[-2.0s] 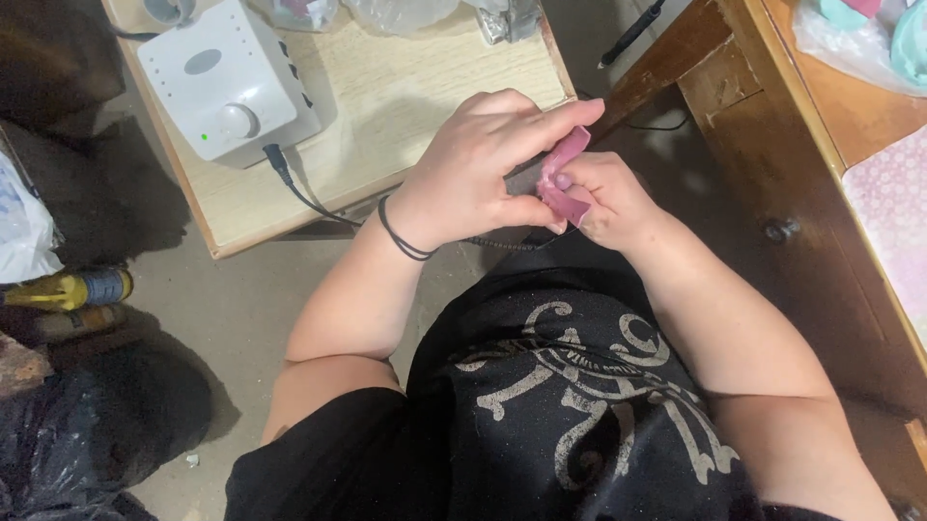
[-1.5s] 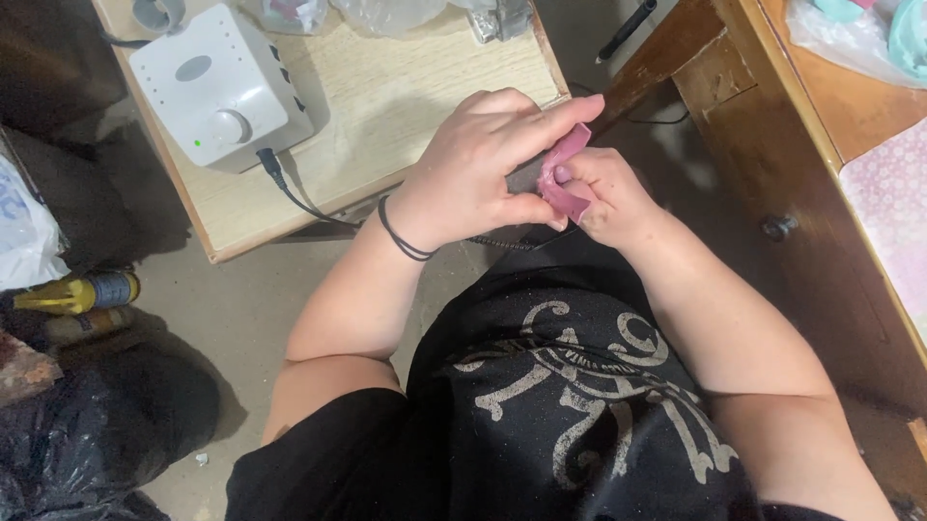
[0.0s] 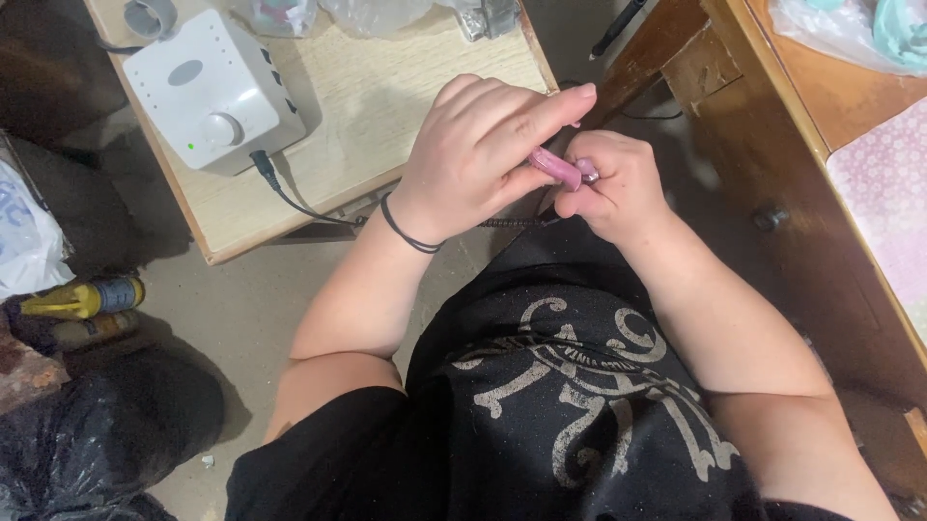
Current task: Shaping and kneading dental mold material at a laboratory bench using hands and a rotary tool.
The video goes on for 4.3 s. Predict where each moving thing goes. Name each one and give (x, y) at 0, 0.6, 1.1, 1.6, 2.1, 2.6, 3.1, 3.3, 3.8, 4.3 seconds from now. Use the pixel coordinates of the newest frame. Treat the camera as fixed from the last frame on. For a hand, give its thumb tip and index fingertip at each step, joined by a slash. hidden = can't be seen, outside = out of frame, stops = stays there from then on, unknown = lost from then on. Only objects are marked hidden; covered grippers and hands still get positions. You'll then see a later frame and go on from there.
pink dental mold piece: (552, 165) (559, 162) (571, 173) (578, 180) (548, 145) (571, 153) (580, 179) (585, 184) stops
corded rotary tool handpiece: (588, 171) (599, 183) (598, 174) (593, 172) (634, 162) (635, 157) (624, 169) (624, 166) (622, 165) (633, 175)
left hand: (577, 171)/(583, 95) (585, 166)/(588, 90) (597, 189)/(610, 102) (609, 204)/(621, 108) (581, 156)/(559, 59) (551, 156)/(566, 145) (559, 183)/(581, 167) (564, 188)/(585, 175) (570, 185)/(586, 178) (573, 186)/(589, 175)
right hand: (567, 207)/(587, 185) (571, 207)/(603, 186) (582, 226)/(601, 184) (598, 237)/(590, 186) (574, 149)/(564, 149) (586, 142)/(589, 161) (578, 197)/(615, 173) (584, 208)/(617, 174) (589, 210)/(612, 172) (587, 205)/(623, 174)

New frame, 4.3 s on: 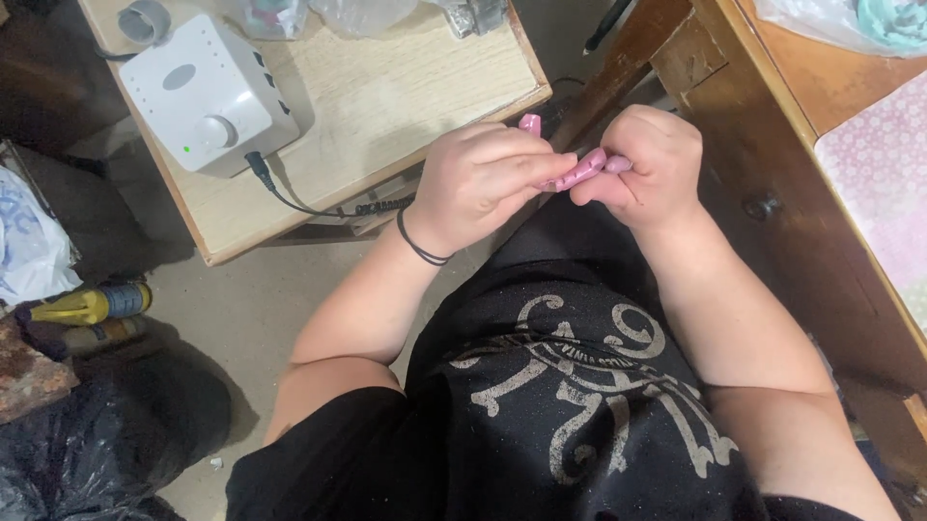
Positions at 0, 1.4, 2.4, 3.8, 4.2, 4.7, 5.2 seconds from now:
pink dental mold piece: (571, 174) (571, 154) (581, 157) (582, 161) (578, 176) (569, 181) (570, 159)
corded rotary tool handpiece: (620, 165) (627, 145) (587, 183) (594, 184) (606, 171) (600, 166) (612, 157)
left hand: (556, 176)/(571, 165) (567, 189)/(580, 107) (582, 201)/(588, 111) (585, 211)/(593, 117) (574, 223)/(589, 142) (558, 221)/(580, 144) (573, 170)/(581, 126)
right hand: (574, 196)/(611, 165) (575, 142)/(576, 172) (568, 213)/(576, 187) (562, 216)/(561, 187) (569, 211)/(576, 176) (557, 207)/(598, 175) (561, 175)/(611, 178)

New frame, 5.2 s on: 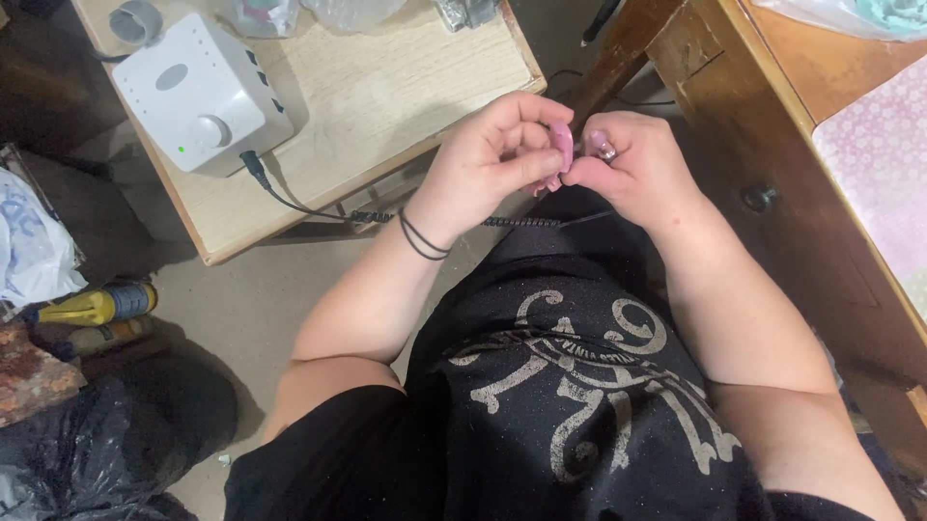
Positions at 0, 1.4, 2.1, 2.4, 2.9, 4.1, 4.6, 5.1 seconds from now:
corded rotary tool handpiece: (605, 149) (588, 177) (589, 181) (589, 178) (593, 178) (594, 170) (590, 183) (590, 188)
left hand: (564, 163)/(572, 118) (563, 143)/(560, 121) (570, 138)/(569, 118) (568, 137)/(568, 117) (572, 142)/(569, 120) (569, 146)/(563, 129) (565, 133)/(564, 135) (577, 142)/(575, 142)
right hand: (554, 169)/(605, 170) (545, 195)/(599, 185) (543, 185)/(577, 191) (544, 185)/(582, 191) (546, 200)/(604, 187) (541, 195)/(580, 188) (565, 211)/(590, 188) (564, 217)/(556, 194)

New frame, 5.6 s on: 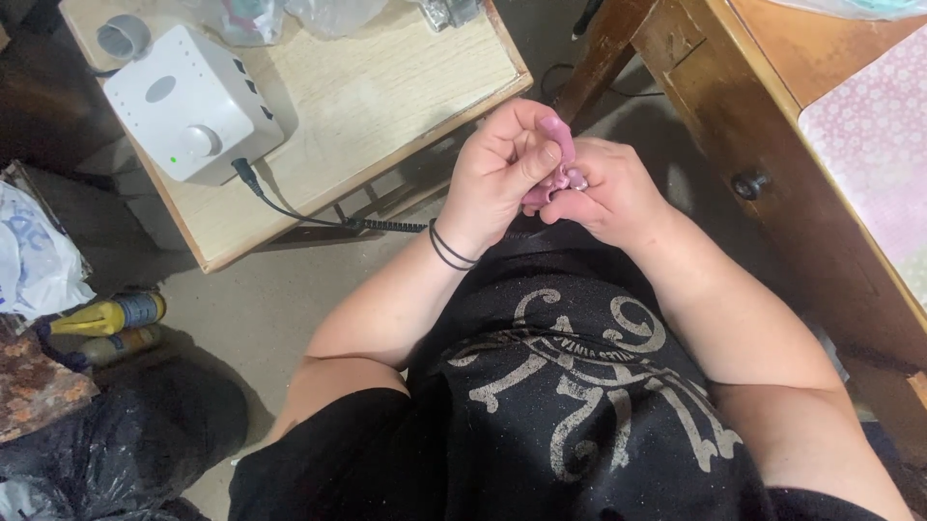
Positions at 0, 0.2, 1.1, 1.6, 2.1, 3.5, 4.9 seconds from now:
pink dental mold piece: (561, 156) (560, 156) (554, 150) (554, 152) (556, 140) (546, 130) (547, 143)
corded rotary tool handpiece: (577, 181) (578, 179) (579, 176) (584, 174) (594, 165) (577, 167) (574, 167)
left hand: (561, 143)/(561, 128) (559, 138)/(561, 124) (553, 135)/(536, 130) (549, 135)/(531, 130) (562, 152)/(547, 99) (549, 134)/(536, 95) (546, 125)/(536, 90)
right hand: (535, 215)/(550, 190) (529, 213)/(553, 186) (547, 199)/(571, 179) (546, 197)/(585, 180) (553, 189)/(601, 175) (542, 182)/(584, 172) (533, 171)/(529, 186)

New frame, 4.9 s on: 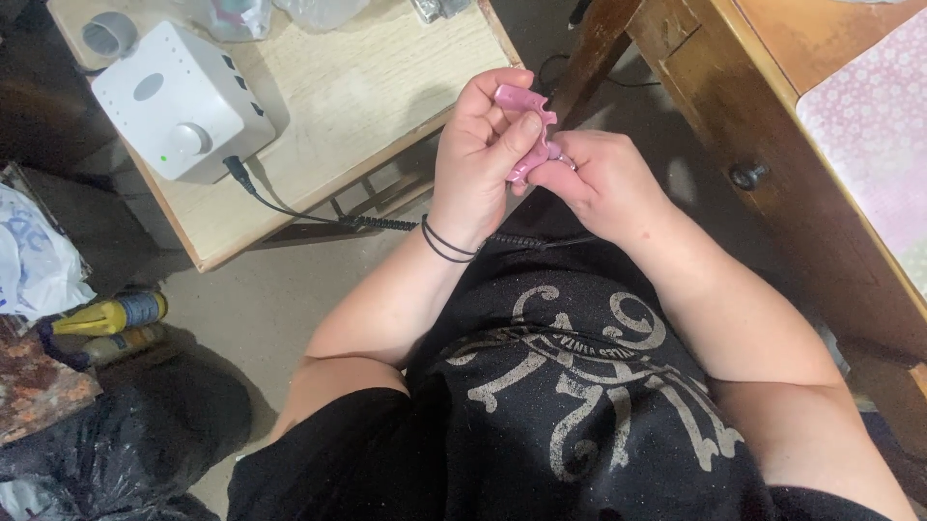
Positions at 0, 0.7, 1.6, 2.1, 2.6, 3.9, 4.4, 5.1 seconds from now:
pink dental mold piece: (537, 136) (529, 137) (516, 161) (517, 163) (517, 171) (548, 136) (547, 131) (559, 158)
corded rotary tool handpiece: (566, 161) (604, 157) (568, 172) (563, 173) (558, 179) (590, 168) stops
left hand: (536, 118)/(526, 82) (532, 141)/(530, 115) (531, 157)/(529, 159) (536, 165)/(532, 161) (538, 178)/(532, 163) (536, 136)/(540, 136) (536, 132)/(540, 132) (553, 151)/(560, 144)
right hand: (525, 165)/(521, 180) (548, 158)/(563, 162) (528, 186)/(566, 187) (525, 198)/(564, 188) (520, 214)/(564, 189) (537, 184)/(583, 180) (539, 180)/(587, 177) (538, 219)/(571, 192)

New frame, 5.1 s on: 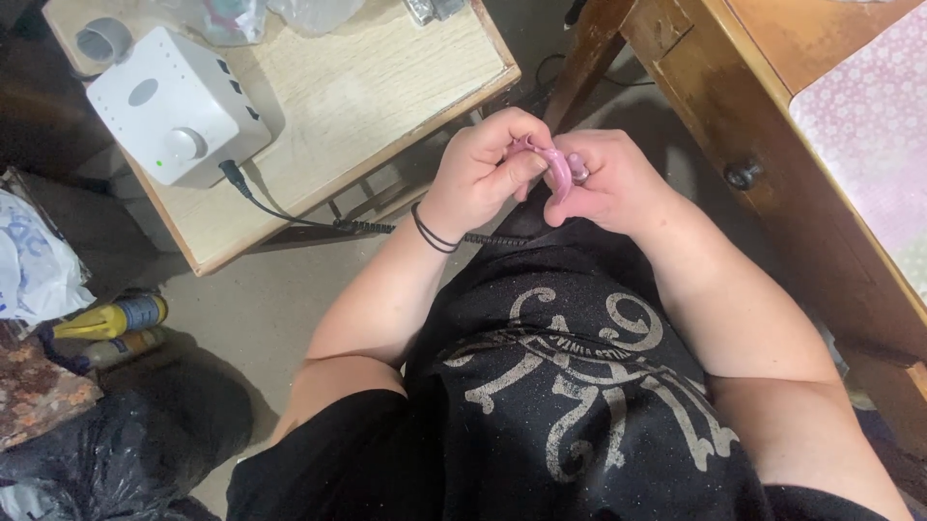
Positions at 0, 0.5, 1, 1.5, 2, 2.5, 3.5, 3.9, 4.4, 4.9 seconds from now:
pink dental mold piece: (552, 159) (554, 151) (543, 135) (535, 143) (542, 158) (542, 157) (543, 172) (553, 180) (546, 186) (564, 175)
corded rotary tool handpiece: (579, 169) (580, 163) (614, 150) (597, 153) (588, 155) (588, 154) (597, 149) (594, 159) (594, 156) (583, 181)
left hand: (546, 153)/(552, 146) (544, 152)/(552, 138) (545, 146)/(545, 120) (529, 153)/(540, 143) (533, 166)/(543, 158) (533, 162)/(542, 154) (547, 162)/(556, 141) (560, 162)/(569, 146) (557, 173)/(573, 150) (563, 161)/(585, 131)
right hand: (531, 221)/(564, 193) (537, 206)/(576, 179) (559, 138)/(565, 146) (545, 145)/(578, 154) (539, 168)/(582, 161) (539, 163)/(586, 163) (550, 157)/(585, 156) (556, 158)/(602, 167) (553, 180)/(592, 163) (562, 184)/(565, 185)

